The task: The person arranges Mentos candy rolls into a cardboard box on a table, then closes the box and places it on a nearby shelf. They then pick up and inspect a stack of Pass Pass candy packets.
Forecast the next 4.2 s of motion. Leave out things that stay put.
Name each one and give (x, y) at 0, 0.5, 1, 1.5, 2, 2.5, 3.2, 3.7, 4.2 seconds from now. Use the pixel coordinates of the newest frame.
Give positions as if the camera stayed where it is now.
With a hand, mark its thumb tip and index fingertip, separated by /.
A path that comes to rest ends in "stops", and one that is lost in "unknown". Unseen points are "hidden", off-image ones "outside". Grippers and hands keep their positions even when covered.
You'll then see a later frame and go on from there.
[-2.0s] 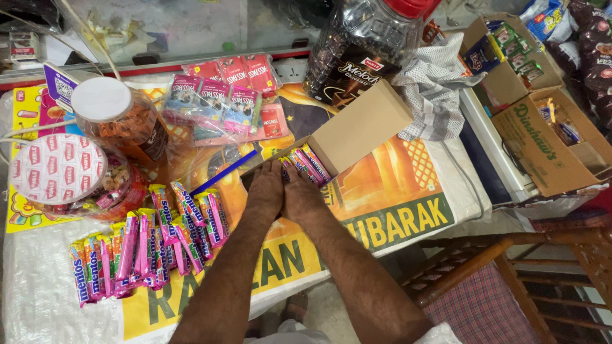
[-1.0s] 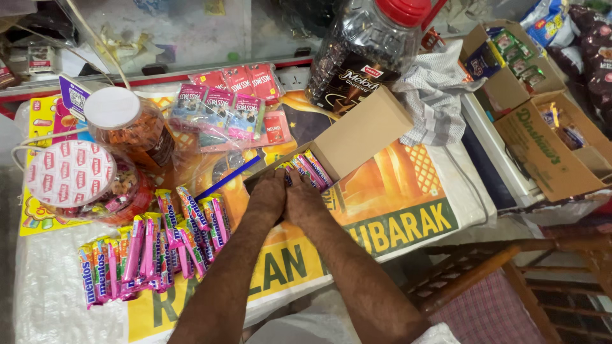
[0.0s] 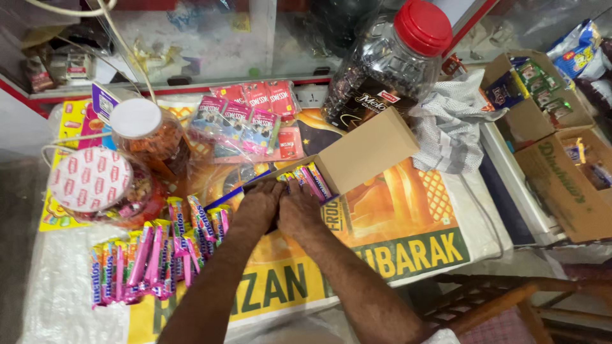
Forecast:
open cardboard Mentos box: (329, 174) (329, 174) (329, 174) (329, 174) (329, 174) (329, 174) (329, 174) (326, 182) (330, 188)
bunch of pink Mentos rolls: (205, 227) (205, 227) (207, 227) (209, 227) (211, 211) (231, 194) (277, 202) (275, 195) (280, 199)
left hand: (271, 204)/(280, 184) (264, 190)/(269, 176) (211, 199)/(201, 187) (213, 210)/(203, 187) (213, 201)/(202, 184) (228, 187)/(219, 178) (271, 196)/(264, 188) (270, 195)/(267, 193) (274, 190)/(273, 192)
right hand: (282, 216)/(286, 195) (274, 193)/(275, 187) (228, 209)/(220, 200) (230, 211)/(226, 196) (224, 205)/(226, 186) (234, 184)/(237, 177) (275, 215)/(275, 198) (281, 213)/(278, 197) (273, 213)/(273, 198)

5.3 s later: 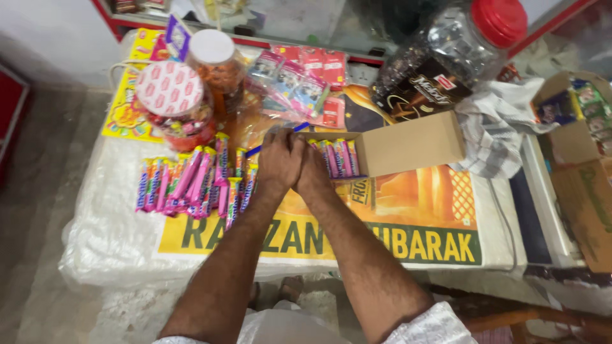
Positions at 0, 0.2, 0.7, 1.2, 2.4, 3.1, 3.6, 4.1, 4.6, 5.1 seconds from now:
large bunch of pink Mentos rolls: (199, 175) (199, 175) (214, 169) (234, 159) (282, 136) (306, 144) (309, 151) (309, 158) (310, 164) (307, 165)
left hand: (299, 136)/(290, 129) (273, 144)/(256, 137) (224, 163)/(200, 152) (232, 151)/(216, 147) (289, 119)/(288, 112) (314, 124)/(301, 116) (309, 143)/(299, 131) (305, 147)/(297, 132) (306, 150)/(299, 135) (300, 149)/(290, 132)
right hand: (284, 159)/(292, 146) (248, 182)/(246, 166) (231, 182)/(244, 165) (239, 166)/(234, 155) (296, 129)/(298, 113) (318, 133)/(326, 118) (313, 148)/(321, 140) (302, 155)/(312, 136) (308, 154)/(318, 144) (302, 162)/(309, 150)

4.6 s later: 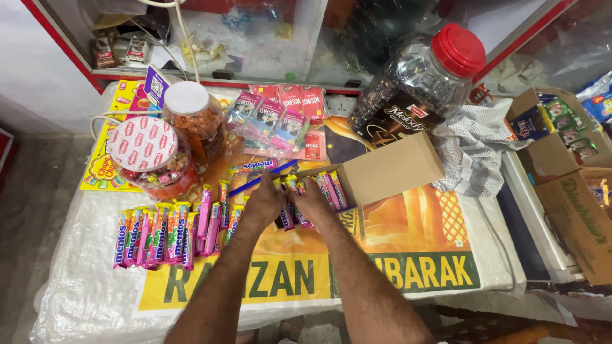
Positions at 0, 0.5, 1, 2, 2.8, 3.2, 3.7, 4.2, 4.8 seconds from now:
left hand: (283, 189)/(276, 175) (277, 189)/(266, 173) (275, 193)/(270, 175) (280, 193)/(271, 182) (269, 197)/(270, 187) (270, 198)/(268, 187) (269, 201)/(268, 195) (272, 201)/(270, 191) (271, 198)/(271, 189)
right hand: (286, 193)/(296, 181) (281, 201)/(288, 187) (282, 202)/(286, 182) (285, 201)/(290, 189) (288, 206)/(294, 193) (275, 202)/(283, 194) (272, 215)/(285, 202) (277, 213)/(291, 192) (283, 202)/(285, 184)

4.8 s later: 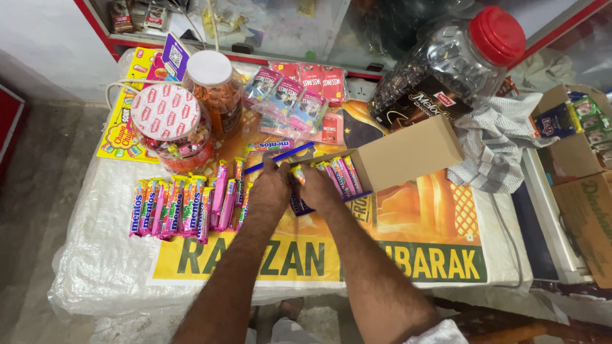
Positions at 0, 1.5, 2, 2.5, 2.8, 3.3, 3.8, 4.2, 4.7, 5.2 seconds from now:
small bunch of pink Mentos rolls: (224, 195) (224, 195) (224, 195) (224, 195) (224, 195) (224, 195) (221, 193) (237, 188) (236, 168) (282, 164)
left hand: (288, 178)/(288, 169) (285, 183)/(285, 171) (286, 179)/(284, 168) (291, 196)/(288, 170) (291, 198)/(283, 169) (264, 178)/(257, 159) (245, 218)/(212, 174) (242, 209)/(226, 185) (235, 172)/(225, 155) (271, 152)/(284, 166)
right hand: (299, 183)/(302, 165) (293, 182)/(302, 165) (291, 179)/(295, 168) (299, 183)/(301, 165) (299, 180)/(300, 175) (271, 167)/(270, 163) (247, 192)/(257, 181) (247, 191)/(246, 176) (241, 171)/(237, 172) (286, 155)/(277, 164)

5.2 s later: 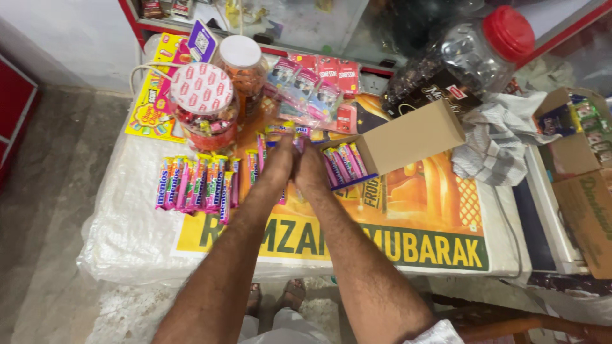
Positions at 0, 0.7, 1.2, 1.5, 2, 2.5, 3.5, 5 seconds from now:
small bunch of pink Mentos rolls: (297, 148) (312, 164) (310, 162) (315, 166) (317, 166) (316, 165) hidden hidden
small bunch of pink Mentos rolls: (255, 164) (255, 164) (255, 164) (255, 164) (255, 164) (255, 164) (270, 170) (324, 150)
left hand: (289, 134)/(300, 150) (297, 162)/(296, 151) (305, 162)/(299, 141) (297, 168)/(301, 147) (313, 166)/(317, 149) (305, 168)/(309, 150) (276, 158)/(258, 141) (310, 150)/(303, 123)
right hand: (303, 138)/(293, 148) (313, 174)/(321, 163) (311, 168)/(319, 158) (315, 167)/(329, 164) (320, 170)/(322, 159) (323, 168)/(323, 154) (278, 154)/(276, 149) (322, 148)/(335, 141)

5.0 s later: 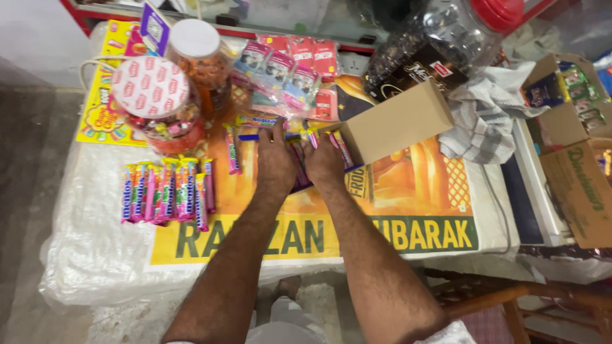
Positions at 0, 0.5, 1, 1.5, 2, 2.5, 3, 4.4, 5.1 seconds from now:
pink Mentos roll: (231, 149) (231, 149) (231, 149) (231, 149) (231, 149) (231, 149) (231, 149) (240, 131) hidden
left hand: (291, 146)/(281, 116) (298, 153)/(290, 124) (297, 153)/(291, 126) (298, 154)/(293, 128) (306, 134)/(301, 122) (313, 164)/(309, 140) (291, 143)/(280, 135) (233, 126)/(236, 132) (219, 159)/(195, 149)
right hand: (305, 142)/(319, 133) (322, 144)/(326, 135) (318, 157)/(320, 136) (319, 165)/(320, 141) (307, 142)/(306, 135) (328, 159)/(328, 149) (293, 136)/(291, 128) (234, 134)/(244, 115) (222, 172)/(223, 165)

